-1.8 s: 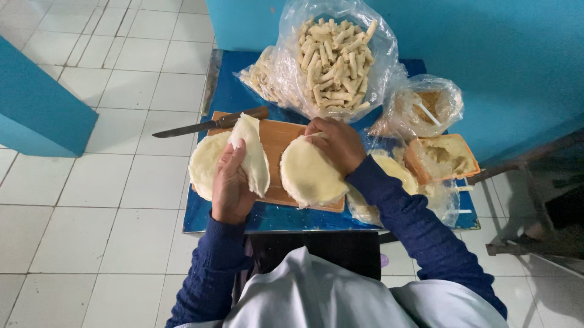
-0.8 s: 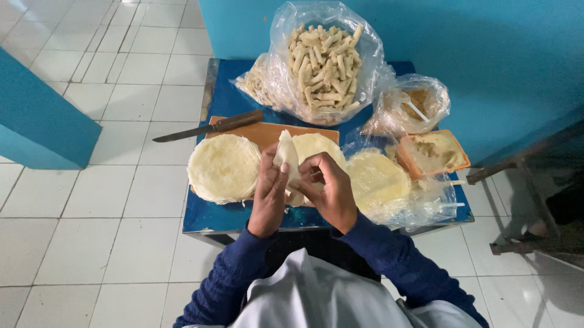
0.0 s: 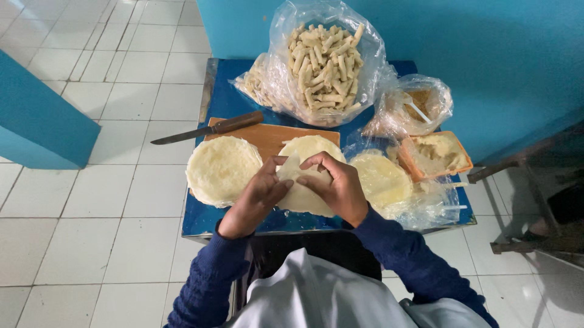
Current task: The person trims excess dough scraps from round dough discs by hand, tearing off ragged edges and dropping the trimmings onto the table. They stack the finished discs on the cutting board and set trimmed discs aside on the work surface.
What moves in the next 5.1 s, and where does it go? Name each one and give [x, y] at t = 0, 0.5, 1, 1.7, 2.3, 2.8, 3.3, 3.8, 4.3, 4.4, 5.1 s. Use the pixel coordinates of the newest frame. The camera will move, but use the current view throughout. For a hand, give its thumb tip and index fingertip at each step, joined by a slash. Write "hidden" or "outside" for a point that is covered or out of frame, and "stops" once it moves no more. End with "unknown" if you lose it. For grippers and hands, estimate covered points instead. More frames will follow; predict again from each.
thick stack of round dough wrappers: [224, 170] [224, 170] [224, 170] [224, 170] [224, 170] [224, 170] [224, 170] [226, 170] [225, 171] [227, 170] [379, 191]
thin round dough wrapper: [303, 187] [317, 162] [316, 168] [309, 171] hidden hidden hidden hidden hidden hidden hidden
thin round dough wrapper with small holes: [301, 187] [270, 186] [220, 192] [221, 189] [284, 172] [307, 166] stops
left hand: [292, 182]/[296, 180] [254, 186]/[267, 185] [203, 183]/[211, 170] [216, 178]/[224, 165] [280, 145]/[286, 144] [296, 187]/[304, 175] [292, 204]/[303, 186] [205, 171]/[179, 159] [208, 168]/[190, 162] [209, 168]/[190, 162] [346, 179]/[362, 169]
right hand: [301, 183]/[307, 171] [339, 136]/[341, 142] [317, 153]/[315, 153] [325, 174]/[315, 142] [313, 163]/[301, 150] [338, 178]/[328, 169] [344, 189]/[328, 178] [318, 198]/[310, 164] [287, 176]/[275, 155] [284, 172]/[275, 148] [375, 160]/[362, 149]

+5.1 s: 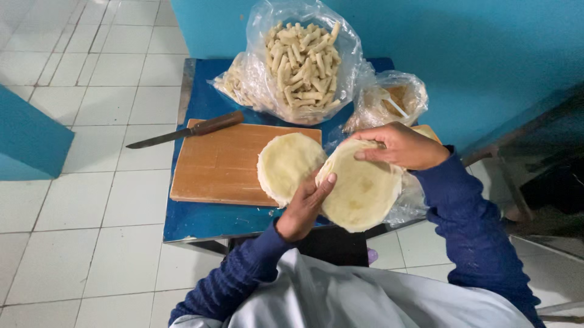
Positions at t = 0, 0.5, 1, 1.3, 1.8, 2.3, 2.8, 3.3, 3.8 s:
thick stack of round dough wrappers: [360, 185] [355, 155] [345, 157] [340, 161] [323, 164] [221, 180] [180, 177] [188, 174] [236, 153]
thin round dough wrapper: hidden [355, 156] [348, 157] [348, 162] [344, 164] [334, 133] [297, 173] [296, 169] [301, 161]
thin round dough wrapper: hidden hidden hidden hidden hidden [227, 179] [184, 179] [194, 178] [244, 153]
left hand: [329, 176]/[345, 165] [330, 174]/[333, 171] [329, 183]/[329, 171] [324, 183]/[328, 173] [303, 188]/[299, 170] [192, 206]/[188, 179] [149, 211]/[141, 184] [160, 207]/[154, 182] [223, 185]/[215, 164]
right hand: [357, 156]/[345, 145] [339, 181]/[347, 174] [346, 179]/[351, 175] [366, 156]/[364, 153] [344, 140]/[350, 136] [334, 115]/[342, 111] [283, 149]/[286, 141] [306, 156]/[302, 134] [286, 187]/[280, 171]

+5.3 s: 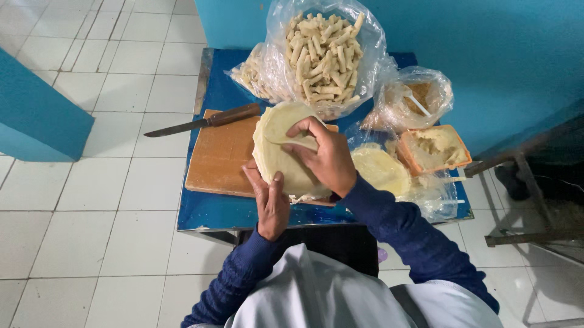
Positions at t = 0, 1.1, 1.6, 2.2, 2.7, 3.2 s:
thick stack of round dough wrappers: [287, 150] [208, 176] [208, 175] [210, 176] [251, 144] [271, 136]
thin round dough wrapper: [292, 128] [311, 165] stops
left hand: [278, 175]/[268, 158] [186, 204]/[169, 178] [184, 202]/[168, 178] [186, 203]/[172, 177] [236, 171]/[221, 147] [252, 156]/[256, 142]
right hand: [287, 147]/[295, 133] [300, 140]/[304, 125] [312, 149]/[305, 133] [295, 163]/[283, 153] [289, 168]/[284, 147] [283, 162]/[282, 152]

